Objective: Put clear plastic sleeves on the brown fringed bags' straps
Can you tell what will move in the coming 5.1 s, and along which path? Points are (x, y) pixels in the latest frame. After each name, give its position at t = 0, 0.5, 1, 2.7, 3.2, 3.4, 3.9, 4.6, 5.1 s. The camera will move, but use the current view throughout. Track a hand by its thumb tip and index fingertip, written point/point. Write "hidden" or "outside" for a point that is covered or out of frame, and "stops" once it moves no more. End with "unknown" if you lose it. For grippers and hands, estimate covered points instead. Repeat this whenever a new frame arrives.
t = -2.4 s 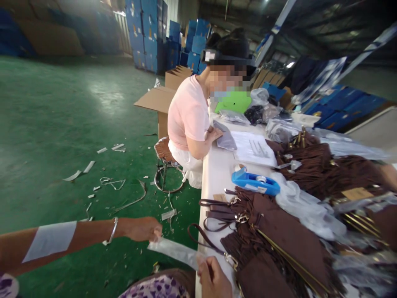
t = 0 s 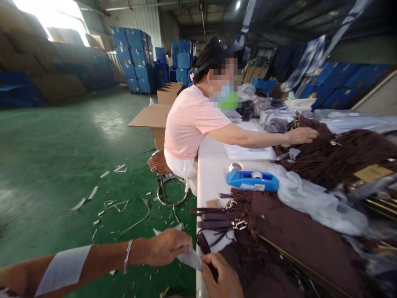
brown fringed bag: (273, 280) (280, 279) (279, 285) hidden hidden hidden (278, 290) (281, 293) outside
clear plastic sleeve: (189, 259) (192, 256) (196, 256) (194, 256) (195, 257) (194, 258) (192, 257) (195, 267) (195, 273)
left hand: (191, 251)/(188, 257) (190, 281)/(194, 240) (195, 268)/(195, 252) (193, 245)/(195, 251) (195, 245)/(198, 248) (194, 245)/(198, 247) (195, 244)/(195, 250) (200, 277)/(201, 270) (200, 282)/(203, 278)
right hand: (206, 263)/(201, 266) (212, 259)/(209, 266) (212, 263)/(209, 267) unknown

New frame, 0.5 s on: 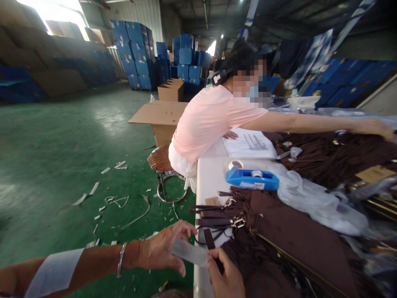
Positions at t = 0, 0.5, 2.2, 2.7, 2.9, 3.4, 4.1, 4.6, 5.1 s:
brown fringed bag: (276, 277) (275, 283) hidden hidden hidden (274, 288) (277, 291) outside outside
clear plastic sleeve: (189, 252) (193, 252) (191, 252) (193, 254) (192, 254) (190, 254) (193, 263) (192, 269) (183, 285)
left hand: (187, 277)/(192, 237) (192, 264)/(193, 248) (191, 242)/(193, 247) (193, 242)/(196, 245) (192, 241)/(196, 244) (192, 241)/(193, 246) (197, 273)/(198, 266) (197, 278)/(200, 274) (185, 280)/(184, 285)

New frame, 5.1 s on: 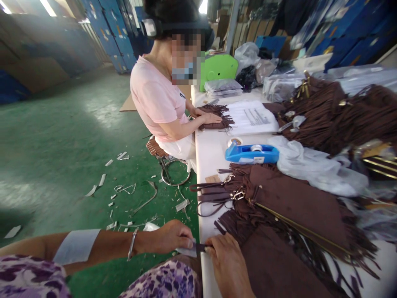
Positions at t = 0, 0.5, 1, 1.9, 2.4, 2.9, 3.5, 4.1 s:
brown fringed bag: (273, 265) (268, 268) (267, 268) (272, 280) (274, 291) (269, 290) (269, 285) (270, 286)
clear plastic sleeve: (188, 250) (186, 257) (190, 260) (200, 262) (205, 266) (200, 259) (197, 258) (200, 260)
left hand: (189, 246)/(190, 250) (190, 251)/(189, 255) (199, 253)/(191, 263) (197, 253)/(192, 261) (206, 260)/(201, 262) (199, 250)/(198, 251) (194, 250)/(196, 251) (203, 252)/(202, 251)
right hand: (211, 248)/(205, 251) (214, 255)/(208, 257) (212, 257)/(205, 259) (217, 259)/(211, 260) (215, 276)/(216, 258) (214, 278)/(214, 263) (208, 266)/(206, 255) (207, 265)/(206, 263)

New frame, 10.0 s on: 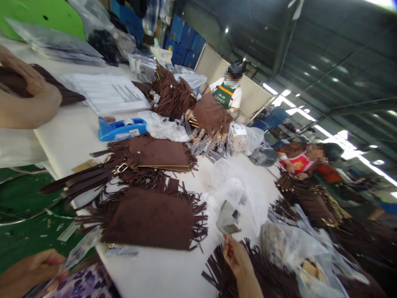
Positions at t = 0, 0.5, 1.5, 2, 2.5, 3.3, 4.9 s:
brown fringed bag: hidden (150, 222) (144, 221) (141, 219) (141, 217) (139, 219) (142, 221)
clear plastic sleeve: hidden outside outside outside outside (36, 286) (63, 270)
right hand: (228, 239)/(229, 241) (68, 292)/(67, 289) (56, 277)/(51, 278) (55, 277)/(50, 278) (51, 276)/(68, 255) (51, 272)/(64, 276) unknown

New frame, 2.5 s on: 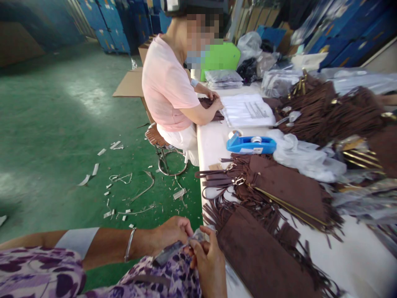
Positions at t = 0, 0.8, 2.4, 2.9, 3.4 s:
brown fringed bag: (264, 255) (262, 258) (274, 280) outside (263, 268)
clear plastic sleeve: (178, 248) (191, 239) (201, 242) (195, 242) (195, 236)
left hand: (190, 244)/(192, 237) (196, 230)/(192, 232) (197, 239)/(197, 244) (193, 251)/(190, 254) (196, 241)/(190, 248)
right hand: (196, 240)/(200, 229) (198, 238)/(198, 244) unknown

